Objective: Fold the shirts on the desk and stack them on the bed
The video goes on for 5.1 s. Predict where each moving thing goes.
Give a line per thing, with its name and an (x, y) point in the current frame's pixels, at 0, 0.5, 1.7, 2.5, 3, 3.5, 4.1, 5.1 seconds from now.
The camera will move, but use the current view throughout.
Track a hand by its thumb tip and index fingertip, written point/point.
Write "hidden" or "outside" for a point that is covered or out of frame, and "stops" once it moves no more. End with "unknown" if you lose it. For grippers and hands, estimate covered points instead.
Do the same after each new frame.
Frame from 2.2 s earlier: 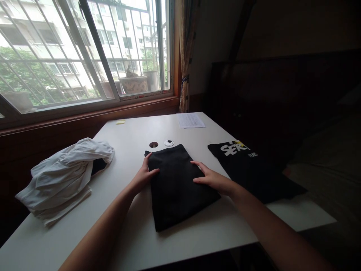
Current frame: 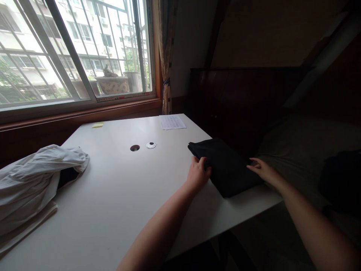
folded plain black shirt: (227, 166) (228, 169) (218, 165) stops
white T-shirt: (34, 179) (34, 179) (34, 179) (34, 179) (34, 179) (31, 183) (28, 173) (126, 188)
left hand: (211, 170)/(210, 161) (217, 185)/(216, 171) (213, 185)/(213, 170) (213, 186)/(213, 171) (171, 192)/(175, 171) (43, 175)/(31, 164) (59, 160)/(61, 153) (115, 190)/(116, 188)

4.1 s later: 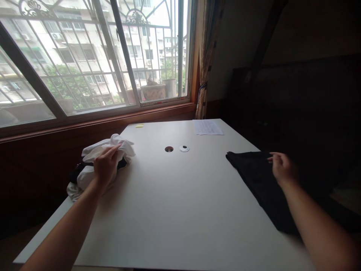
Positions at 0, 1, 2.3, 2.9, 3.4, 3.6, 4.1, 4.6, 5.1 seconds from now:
white T-shirt: (106, 157) (164, 185) (164, 185) (165, 181) (166, 177) (171, 175) (175, 171) (175, 168) (167, 172)
left hand: (120, 151)/(121, 145) (155, 184)/(155, 182) (151, 184)/(152, 172) (152, 196)/(154, 172) (155, 201)/(155, 172) (160, 210)/(165, 183) (163, 202)/(174, 192) (152, 187)/(159, 179) (129, 166)/(132, 170)
right hand: (275, 156)/(270, 155) (272, 159)/(269, 157) (269, 160)/(265, 159) (191, 173)/(187, 171) (198, 165)/(196, 166) (211, 164)/(211, 163) (218, 164)/(218, 165) (222, 164)/(221, 164) (209, 172)/(206, 172)

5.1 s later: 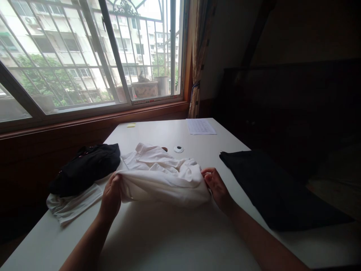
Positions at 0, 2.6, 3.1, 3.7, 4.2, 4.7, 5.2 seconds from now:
white T-shirt: (162, 178) (170, 183) (170, 189) (170, 198) (171, 191) (172, 186) (171, 186)
left hand: (120, 173)/(124, 177) (143, 201)/(149, 189) unknown
right hand: (206, 176)/(202, 175) (220, 202)/(219, 196) unknown

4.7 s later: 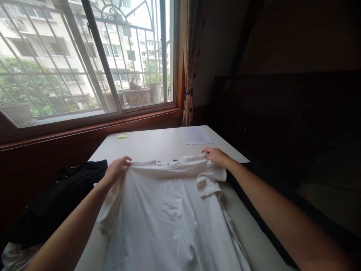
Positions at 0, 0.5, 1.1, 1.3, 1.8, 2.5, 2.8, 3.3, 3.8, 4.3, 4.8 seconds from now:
white T-shirt: (170, 211) (169, 212) (171, 217) (171, 217) (171, 216) (168, 213) (167, 213) (167, 213) (169, 213) (170, 213) (171, 218)
left hand: (130, 164)/(131, 162) (130, 167)/(135, 165) (148, 173)/(148, 166) (148, 172)/(148, 165) (159, 170)/(161, 167) (147, 164)/(148, 165) (146, 162)/(147, 157) (141, 162)/(140, 162) (140, 160)/(140, 159) (145, 169)/(142, 163) (144, 172)/(143, 165)
right hand: (206, 155)/(201, 152) (187, 158)/(184, 157) (208, 180)/(206, 180) (218, 178)/(216, 178) (183, 172)/(178, 170) (171, 164)/(170, 161) (176, 159)/(173, 155) (177, 160)/(174, 156) (178, 163)/(176, 157) (200, 180)/(194, 176) (208, 175)/(204, 176)

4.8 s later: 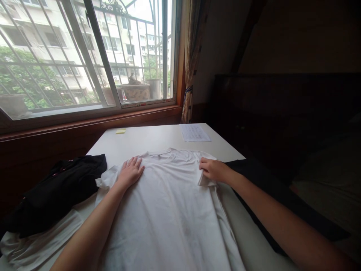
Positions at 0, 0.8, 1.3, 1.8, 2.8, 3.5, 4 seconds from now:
left hand: (143, 167)/(141, 160) (143, 167)/(142, 160) (143, 167)/(142, 160) (143, 167)/(142, 160) (113, 177)/(113, 166) (106, 167)/(102, 168) unknown
right hand: (205, 170)/(202, 171) (242, 159)/(238, 162) (231, 159)/(228, 153) (219, 158)/(215, 155) (191, 164)/(192, 157) stops

